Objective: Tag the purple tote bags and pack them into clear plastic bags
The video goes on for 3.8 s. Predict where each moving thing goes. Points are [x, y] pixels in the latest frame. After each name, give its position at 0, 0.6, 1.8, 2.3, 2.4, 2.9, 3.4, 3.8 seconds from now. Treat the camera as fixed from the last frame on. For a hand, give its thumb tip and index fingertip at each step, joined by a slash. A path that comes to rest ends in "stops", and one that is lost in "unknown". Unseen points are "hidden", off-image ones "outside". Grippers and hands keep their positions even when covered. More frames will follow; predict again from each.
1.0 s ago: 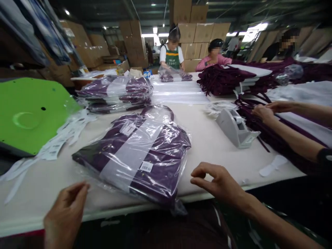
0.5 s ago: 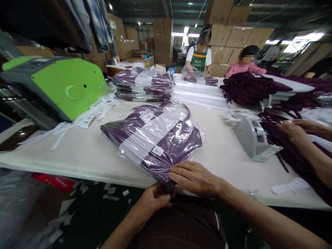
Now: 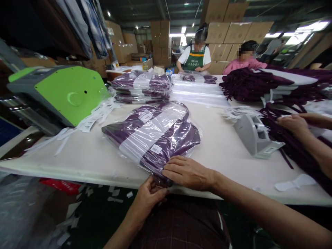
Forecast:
strip of clear tape: hidden hidden hidden [286, 146] [281, 151] [226, 157] [178, 170] [182, 177]
left hand: [169, 188]/[165, 179] [171, 174]/[170, 185] unknown
right hand: [170, 177]/[166, 175] [177, 175]/[173, 170] unknown

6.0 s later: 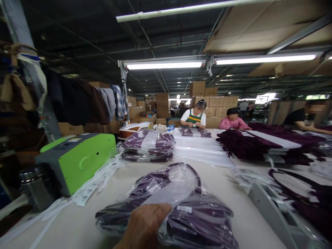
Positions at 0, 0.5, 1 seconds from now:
purple tote bag in clear plastic: [169, 206] [152, 152] [145, 129]

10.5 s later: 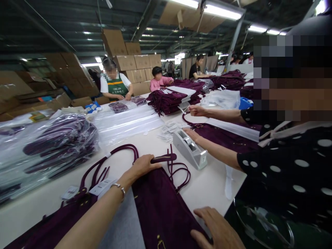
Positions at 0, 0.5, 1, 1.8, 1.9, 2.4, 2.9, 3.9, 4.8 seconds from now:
purple tote bag with white paper band: [124, 218] [120, 205] [122, 208] [122, 209] [120, 209] [120, 211] [121, 209] [139, 209] [120, 208]
left hand: [161, 164]/[153, 164] [151, 146]/[145, 146] [171, 158]/[164, 161] [168, 158]/[164, 167] [168, 157]/[163, 166] [177, 169]/[174, 172] [188, 185]/[180, 183] [187, 178]/[185, 177] [56, 197]/[73, 179]

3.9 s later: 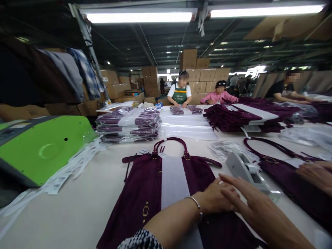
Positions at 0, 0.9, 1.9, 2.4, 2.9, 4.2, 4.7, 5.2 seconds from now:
purple tote bag with white paper band: [175, 197] [171, 183] [173, 198] [173, 198] [173, 198] hidden [174, 159] [173, 174]
left hand: [239, 204]/[235, 202] [140, 153]/[148, 147] [134, 152]/[138, 151] [141, 174]/[143, 174] [142, 180]/[148, 175] unknown
right hand: [225, 192]/[222, 178] [173, 152]/[169, 148] [156, 166]/[158, 166] [157, 168]/[157, 169] [154, 168]/[153, 171] unknown

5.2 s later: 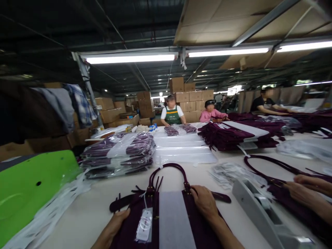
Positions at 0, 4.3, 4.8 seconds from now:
purple tote bag with white paper band: [172, 221] [176, 230] [177, 228]
right hand: [192, 189]/[190, 188] [192, 186]/[194, 192] [192, 181]/[195, 185]

